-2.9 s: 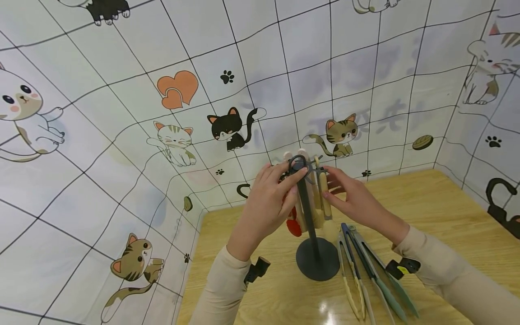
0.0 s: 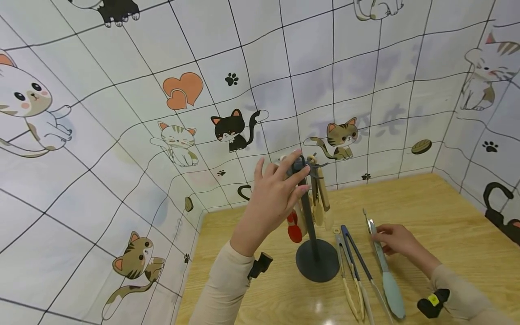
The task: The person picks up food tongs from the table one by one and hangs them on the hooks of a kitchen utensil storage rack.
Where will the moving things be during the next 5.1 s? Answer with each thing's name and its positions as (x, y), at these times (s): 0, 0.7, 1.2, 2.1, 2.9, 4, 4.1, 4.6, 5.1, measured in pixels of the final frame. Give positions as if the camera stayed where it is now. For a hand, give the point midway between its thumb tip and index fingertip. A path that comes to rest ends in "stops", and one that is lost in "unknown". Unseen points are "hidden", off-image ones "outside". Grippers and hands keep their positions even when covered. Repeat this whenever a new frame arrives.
mint green tongs: (383, 265) (366, 210) (358, 207) (345, 214) (334, 210) (329, 202) stops
right hand: (376, 232) (361, 186) (348, 185) (336, 189) (331, 191) (341, 184) (347, 185) (357, 232) (360, 251)

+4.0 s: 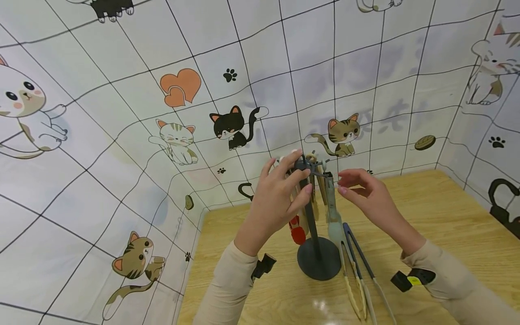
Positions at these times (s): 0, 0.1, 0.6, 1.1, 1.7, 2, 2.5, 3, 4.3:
blue tongs with grey tips: (364, 271) (364, 271) (364, 271) (363, 269) (369, 259) (368, 246) (366, 212) (361, 202) (344, 191)
right hand: (343, 183) (349, 184) (359, 230) (362, 249) (368, 234) (366, 220) (369, 198) (362, 189) (346, 183)

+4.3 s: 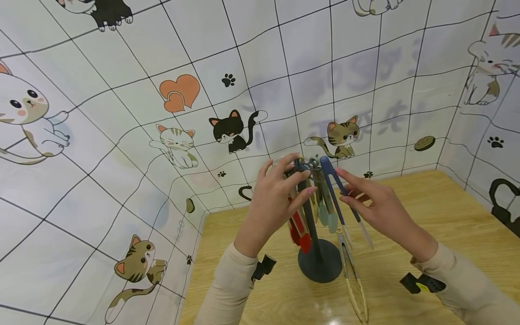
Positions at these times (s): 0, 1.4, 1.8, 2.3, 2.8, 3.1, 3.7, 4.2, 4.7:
blue tongs with grey tips: (343, 199) (326, 200) (324, 199) stops
pale yellow tongs: (353, 281) (353, 281) (353, 281) (353, 281) (353, 281) (353, 281) (353, 280) (354, 276) (362, 257)
right hand: (345, 187) (331, 192) (332, 193) (334, 197) (340, 205) (349, 223) (343, 257) (347, 257) (357, 227)

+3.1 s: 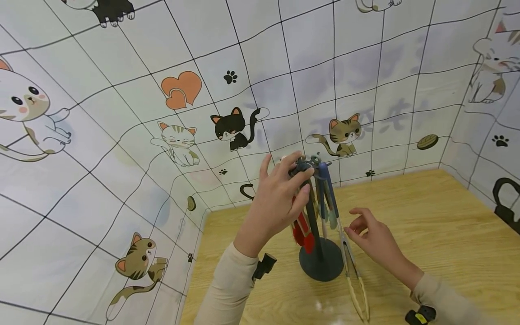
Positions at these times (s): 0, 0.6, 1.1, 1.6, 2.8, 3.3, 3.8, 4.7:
pale yellow tongs: (354, 280) (355, 279) (356, 275) (364, 256) (352, 211) (351, 211) (342, 211) (334, 208)
right hand: (351, 221) (344, 256) (349, 255) (359, 226) (357, 203) (355, 205) (349, 207) (342, 206)

